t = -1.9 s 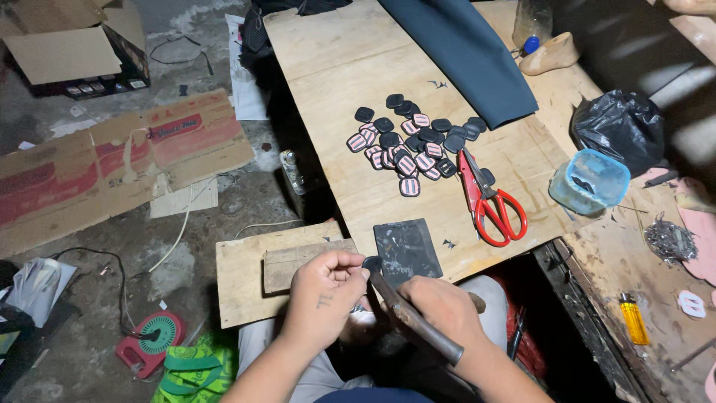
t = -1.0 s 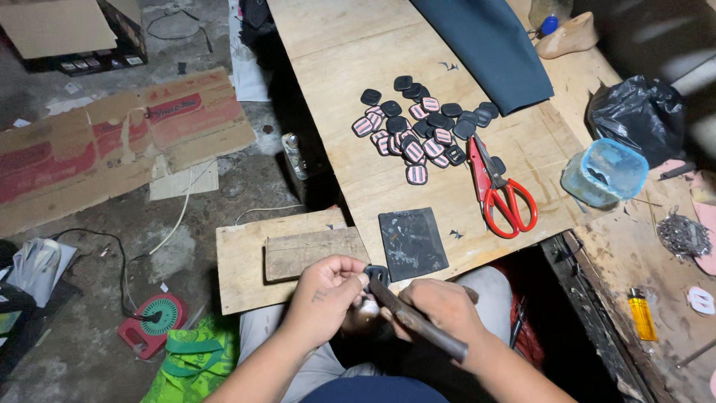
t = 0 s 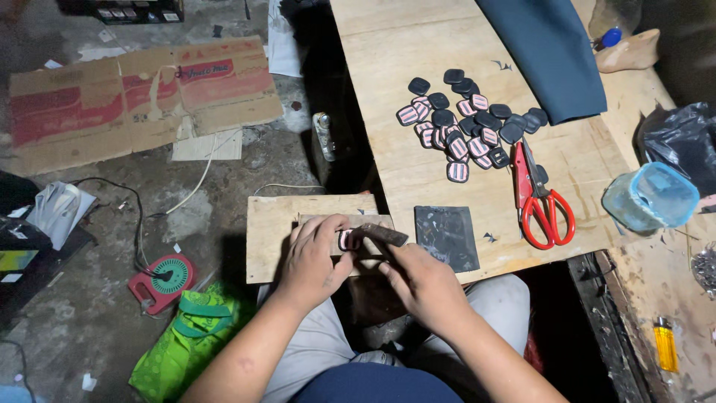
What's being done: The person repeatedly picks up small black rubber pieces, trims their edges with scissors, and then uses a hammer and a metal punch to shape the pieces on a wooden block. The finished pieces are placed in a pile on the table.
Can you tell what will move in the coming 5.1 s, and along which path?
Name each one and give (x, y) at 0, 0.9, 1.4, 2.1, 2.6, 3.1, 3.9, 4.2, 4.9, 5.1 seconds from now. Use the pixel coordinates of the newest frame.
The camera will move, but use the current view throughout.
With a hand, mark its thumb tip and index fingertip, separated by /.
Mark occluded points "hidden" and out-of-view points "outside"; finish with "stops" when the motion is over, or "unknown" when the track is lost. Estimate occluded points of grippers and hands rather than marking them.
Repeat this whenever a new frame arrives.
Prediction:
hammer with wooden handle: (384, 249) (391, 240) (381, 251) (373, 253) (431, 266) (428, 312) (426, 312) (422, 316) (436, 312) (434, 312)
small black rubber piece with pink-striped face: (348, 240) (347, 239) (348, 237) (349, 236) (347, 237) (376, 249) (384, 255) (388, 258) (382, 269) (385, 271)
left hand: (348, 256)/(344, 220) (345, 250)/(339, 215) (344, 250)/(340, 215) (344, 256)/(338, 203) (343, 240)/(344, 225) (374, 254)/(378, 236) (371, 253)/(383, 242) (377, 258)/(389, 249) (381, 274)/(388, 262) (383, 277)/(391, 267)
right hand: (385, 271)/(387, 246) (393, 266)/(391, 234) (380, 277)/(380, 249) (368, 273)/(373, 252) (435, 287)/(441, 255) (399, 307)/(400, 291) (405, 310)/(413, 301) (406, 315)/(406, 302) (403, 311)/(428, 314) (402, 311)/(427, 314)

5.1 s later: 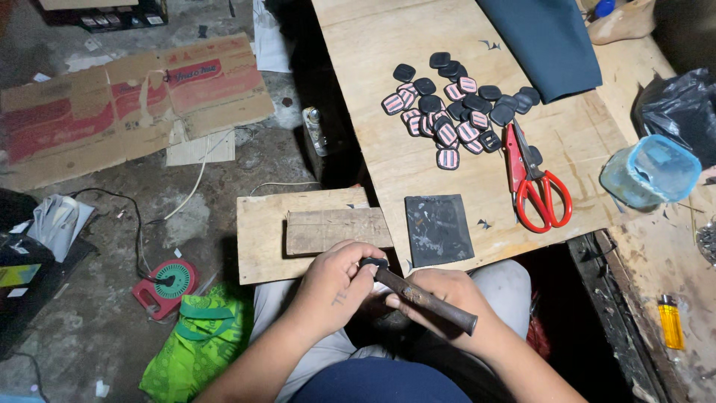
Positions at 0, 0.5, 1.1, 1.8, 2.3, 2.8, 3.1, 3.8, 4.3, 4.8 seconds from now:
hammer with wooden handle: (425, 305) (419, 313) (417, 302) (418, 299) (377, 228) (378, 233) (367, 239) (387, 244) (366, 227) (363, 235)
small black rubber piece with pink-striped face: (374, 265) (377, 271) (376, 263) (358, 238) (341, 224) (342, 225) (340, 223) (344, 232) (340, 228) (338, 230)
left hand: (372, 272)/(380, 261) (374, 273)/(383, 264) (363, 264)/(373, 257) (346, 242)/(348, 233) (338, 245)/(335, 234) (333, 241)/(332, 236) (330, 241)/(331, 238) (334, 248)/(331, 243) stops
right hand: (391, 306)/(418, 307) (395, 304)/(406, 297) (384, 300)/(403, 297) (400, 292)/(411, 284) (372, 243)/(367, 212) (374, 249)/(366, 227) (358, 250)/(350, 222) (379, 256)/(371, 227) (356, 238)/(353, 208) (352, 244)/(350, 217)

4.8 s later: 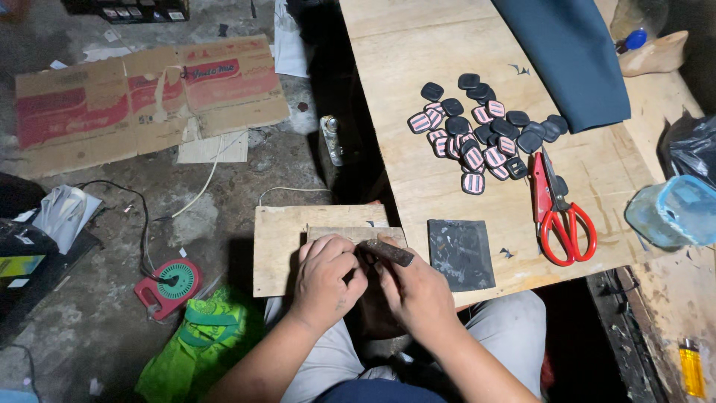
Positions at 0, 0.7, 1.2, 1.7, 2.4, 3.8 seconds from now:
hammer with wooden handle: (386, 257) (398, 264) (430, 257) (471, 257) stops
small black rubber piece with pink-striped face: (362, 252) (369, 253) (370, 257) (380, 248) (444, 268) (484, 194)
left hand: (361, 270)/(354, 267) (367, 275)/(360, 268) (365, 273)/(356, 265) (367, 245)/(371, 255) (417, 254)/(411, 251) (402, 220)/(386, 226)
right hand: (378, 269)/(379, 241) (397, 279)/(396, 249) (435, 265)/(437, 228) (459, 259)/(460, 225) (454, 272)/(452, 259) (486, 185)/(491, 175)

